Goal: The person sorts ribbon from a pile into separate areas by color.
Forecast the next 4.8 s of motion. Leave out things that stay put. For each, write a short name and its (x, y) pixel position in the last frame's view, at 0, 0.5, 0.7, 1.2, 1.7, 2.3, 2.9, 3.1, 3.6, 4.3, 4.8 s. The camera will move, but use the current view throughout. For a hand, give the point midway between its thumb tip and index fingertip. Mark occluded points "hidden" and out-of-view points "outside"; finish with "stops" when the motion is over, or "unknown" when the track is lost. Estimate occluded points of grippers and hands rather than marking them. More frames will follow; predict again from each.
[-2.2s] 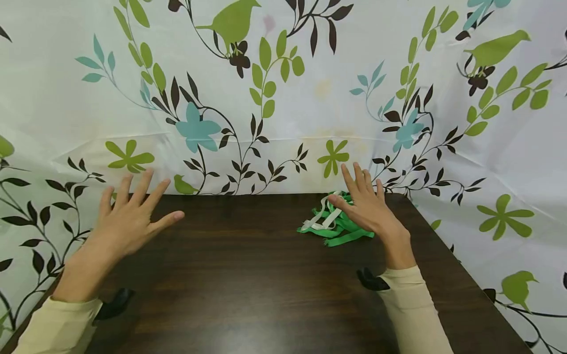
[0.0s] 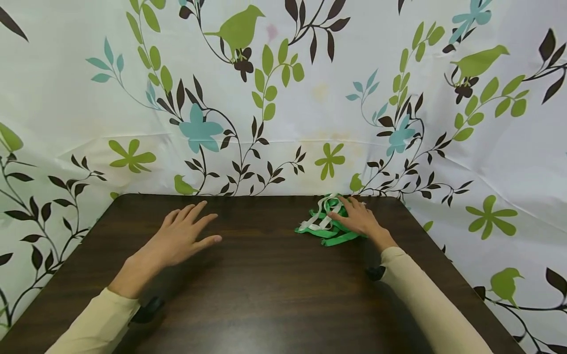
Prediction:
bunch of green ribbons: (335, 228) (333, 231) (333, 233) (330, 236) (328, 241) (321, 246) (314, 253) (310, 257) (303, 265) (297, 278) (297, 277)
white ribbon: (322, 222) (319, 224) (318, 225) (315, 228) (313, 231) (306, 234) (299, 242) (295, 246) (286, 255) (279, 270) (280, 270)
white ribbon: (322, 206) (321, 206) (319, 207) (315, 208) (312, 209) (303, 214) (291, 221) (286, 224) (276, 231) (266, 247) (265, 247)
left hand: (213, 228) (212, 232) (213, 234) (215, 238) (217, 240) (213, 242) (216, 246) (219, 245) (222, 245) (217, 250) (217, 251)
right hand: (334, 206) (327, 213) (325, 215) (324, 217) (321, 218) (311, 223) (299, 232) (295, 235) (284, 243) (273, 258) (273, 257)

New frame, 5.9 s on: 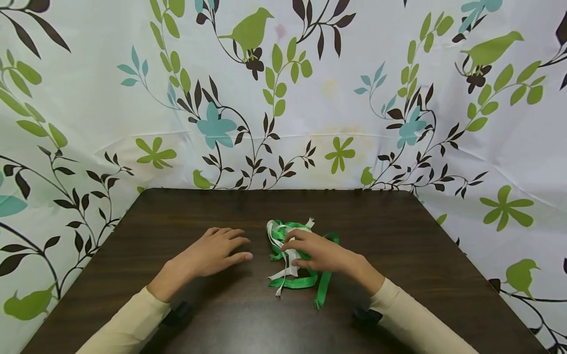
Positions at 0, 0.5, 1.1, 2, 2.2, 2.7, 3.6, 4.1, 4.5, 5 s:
white ribbon: (290, 259) (285, 260) (276, 252) (270, 246) (272, 244) (274, 238) (282, 229) (287, 219) (291, 212) (294, 205)
left hand: (245, 252) (251, 255) (255, 261) (247, 254) (245, 251) (240, 242) (224, 234) (218, 229) (215, 226) (204, 219)
right hand: (284, 262) (276, 271) (268, 263) (268, 252) (271, 249) (277, 245) (291, 232) (302, 221) (311, 212) (323, 202)

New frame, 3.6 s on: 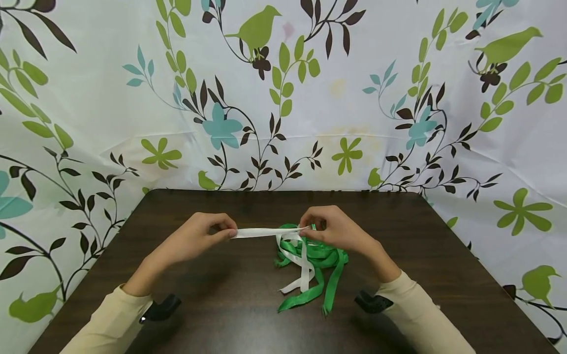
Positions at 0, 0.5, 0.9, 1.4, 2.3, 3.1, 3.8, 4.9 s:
white ribbon: (289, 232) (294, 222) (298, 214) (302, 207) (297, 205) (278, 199) (272, 197) (272, 199)
left hand: (230, 237) (224, 231) (220, 229) (209, 221) (194, 217) (174, 208) (166, 205) (158, 203)
right hand: (298, 235) (310, 224) (318, 214) (330, 205) (341, 202) (350, 197) (366, 191) (378, 190)

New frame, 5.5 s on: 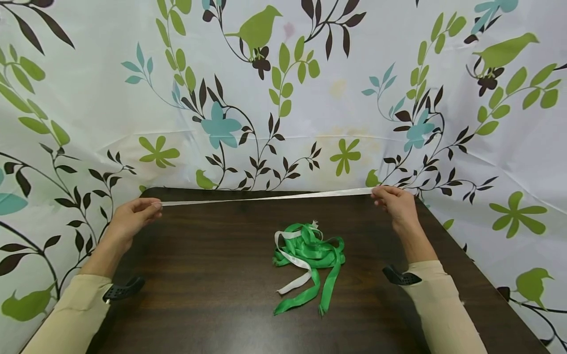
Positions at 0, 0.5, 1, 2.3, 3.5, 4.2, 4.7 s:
white ribbon: (268, 199) (270, 197) (278, 192) (281, 198) stops
left hand: (153, 204) (161, 199) (178, 192) (192, 192) (229, 205) (271, 232) (273, 236)
right hand: (374, 190) (373, 190) (375, 190) (368, 199) (352, 192) (326, 202) (310, 208)

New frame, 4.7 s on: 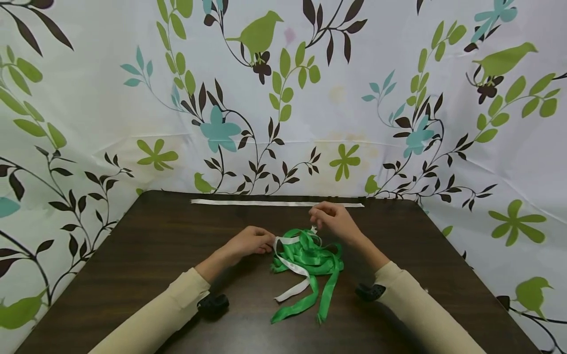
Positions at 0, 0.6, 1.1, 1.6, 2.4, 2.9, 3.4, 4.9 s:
white ribbon: (276, 245) (281, 245) (278, 252) (269, 254) (274, 252) (276, 244) (272, 235) (281, 217)
left hand: (271, 241) (278, 243) (276, 254) (260, 253) (239, 259) (229, 250) (215, 236) (195, 221)
right hand: (309, 214) (289, 229) (288, 251) (297, 259) (316, 251) (327, 244) (333, 239) (369, 215)

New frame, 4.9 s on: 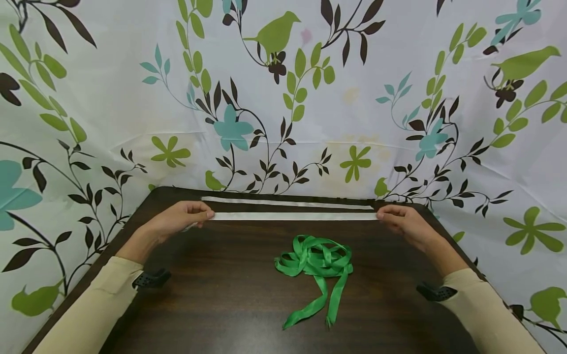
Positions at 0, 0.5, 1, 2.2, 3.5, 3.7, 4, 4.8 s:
left hand: (207, 218) (201, 215) (199, 215) (197, 209) (207, 204) (207, 203) (208, 199) (220, 200)
right hand: (380, 218) (389, 216) (394, 222) (389, 219) (375, 211) stops

